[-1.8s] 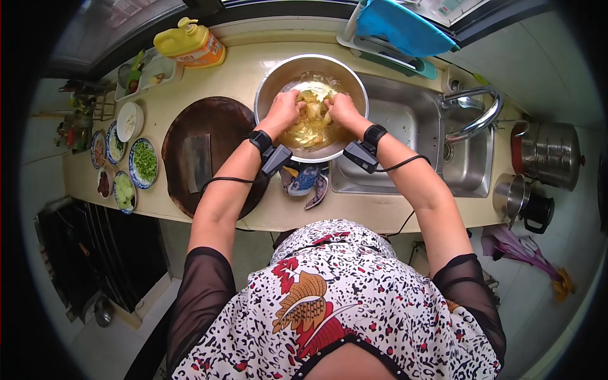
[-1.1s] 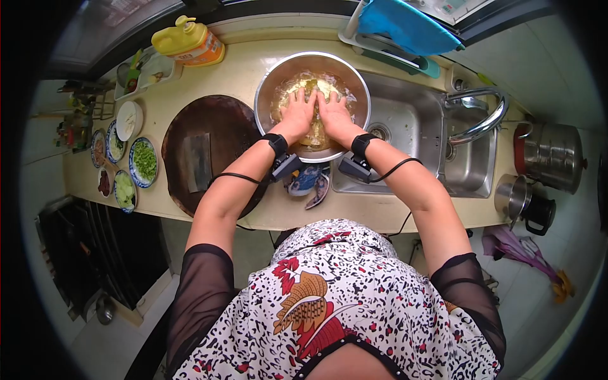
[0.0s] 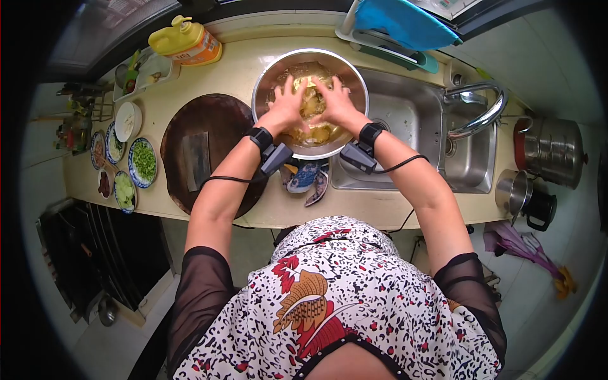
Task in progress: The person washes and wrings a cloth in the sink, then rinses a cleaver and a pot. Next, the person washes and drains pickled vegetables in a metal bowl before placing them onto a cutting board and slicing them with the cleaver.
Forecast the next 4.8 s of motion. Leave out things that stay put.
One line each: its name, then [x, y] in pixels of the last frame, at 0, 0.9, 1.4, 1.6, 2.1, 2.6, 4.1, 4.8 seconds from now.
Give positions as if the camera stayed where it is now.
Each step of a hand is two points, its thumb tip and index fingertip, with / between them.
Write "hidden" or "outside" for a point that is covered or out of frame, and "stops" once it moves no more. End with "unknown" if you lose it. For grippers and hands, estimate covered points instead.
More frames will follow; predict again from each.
stainless steel bowl: [310, 104] [310, 104] [310, 104] [310, 104] [310, 104] [310, 104] [357, 116] [398, 141]
yellow pickled vegetables: [312, 108] [318, 106] [313, 116] [311, 121] [317, 126] [314, 135] [360, 145] [409, 160]
left hand: [304, 128]/[306, 80] [316, 103]/[306, 97] [304, 128]/[316, 91] [307, 125]/[306, 100] [326, 144]/[319, 109] [310, 138]/[316, 125] [369, 156]/[371, 150] [426, 165]/[425, 153]
right hand: [319, 121]/[317, 78] [332, 102]/[337, 100] [328, 125]/[325, 95] [319, 123]/[327, 105] [333, 95]/[312, 112] [324, 123]/[323, 126] [384, 160]/[378, 153] [424, 170]/[423, 169]

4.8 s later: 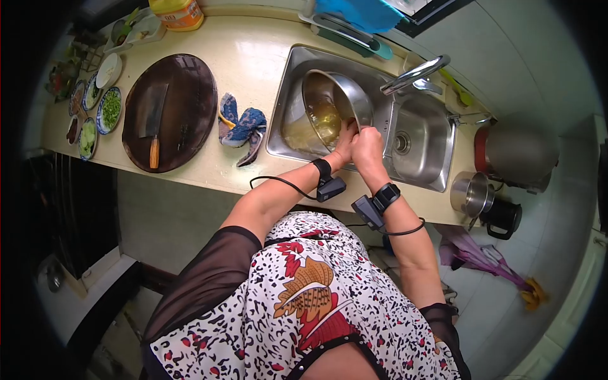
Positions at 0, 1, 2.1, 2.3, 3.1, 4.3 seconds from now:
stainless steel bowl: [337, 110] [385, 136] [417, 142] [423, 141] [433, 139] [434, 140]
yellow pickled vegetables: [348, 131] [394, 169] [404, 152] [413, 153] [426, 149] [428, 149]
left hand: [366, 137]/[365, 126] [390, 184]/[397, 162] [394, 141]/[392, 139] [404, 142]/[400, 141] [416, 139]/[409, 137] [415, 139]/[408, 136]
right hand: [358, 133]/[358, 134] [406, 173]/[402, 168] [458, 140]/[467, 135] [458, 125]/[466, 120] [449, 122]/[451, 120] [426, 143]/[434, 122]

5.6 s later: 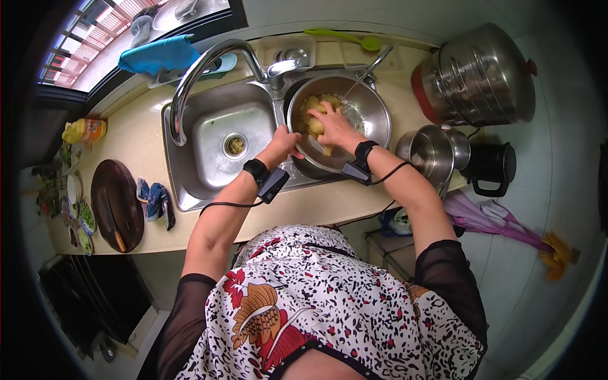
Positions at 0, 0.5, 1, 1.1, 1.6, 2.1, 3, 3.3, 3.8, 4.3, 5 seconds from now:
yellow pickled vegetables: [320, 118] [330, 123] [325, 127] [326, 131] [333, 125] [323, 129] [322, 127] [322, 126] [325, 126] stops
right hand: [323, 139]/[311, 113] [334, 103]/[335, 119] [317, 128]/[311, 108] [330, 123]/[320, 113] [345, 111]/[351, 95] [325, 136]/[331, 122] [329, 110]/[336, 113] [336, 100]/[343, 104] [341, 98]/[345, 98] [331, 138]/[335, 119] [340, 101]/[351, 107]

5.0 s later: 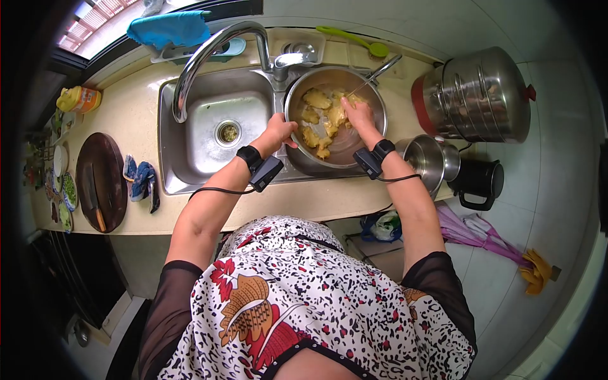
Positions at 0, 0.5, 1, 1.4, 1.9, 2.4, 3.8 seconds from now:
right hand: [342, 101]/[351, 108] [343, 108]/[341, 113] [344, 104]/[348, 117] [345, 110]/[343, 113] [344, 113]/[342, 119] [348, 116]/[345, 118] [350, 111]/[347, 100]

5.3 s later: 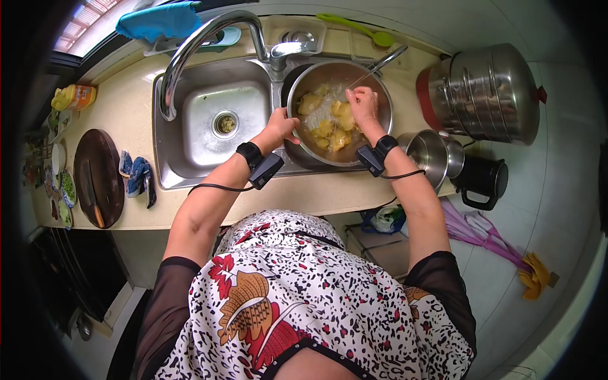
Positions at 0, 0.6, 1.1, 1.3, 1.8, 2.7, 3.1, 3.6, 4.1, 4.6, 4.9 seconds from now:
right hand: [346, 93]/[351, 99] [329, 108]/[324, 95] [352, 106]/[353, 93] [342, 129]/[344, 98] [332, 110]/[337, 112] [334, 109]/[335, 111] [342, 105]/[342, 110] [345, 100]/[343, 108] [347, 110]/[341, 97] [343, 99]/[337, 109] [347, 101]/[337, 102]

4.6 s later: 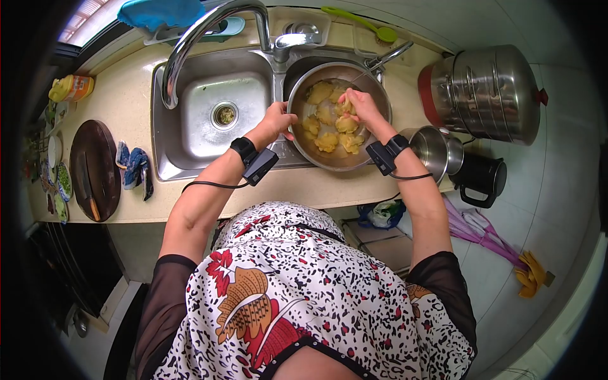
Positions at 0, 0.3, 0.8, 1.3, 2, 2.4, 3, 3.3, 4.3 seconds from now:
yellow pickled vegetables: [333, 118] [332, 118] [331, 119] [325, 110] [317, 104] [319, 104] [326, 111] stops
right hand: [346, 92]/[340, 102] [350, 94]/[340, 95] [335, 103]/[343, 86] [320, 141]/[309, 112] [328, 97]/[335, 81] [308, 131]/[301, 99] [339, 96]/[336, 87] [355, 108]/[346, 94] [349, 112]/[351, 102]

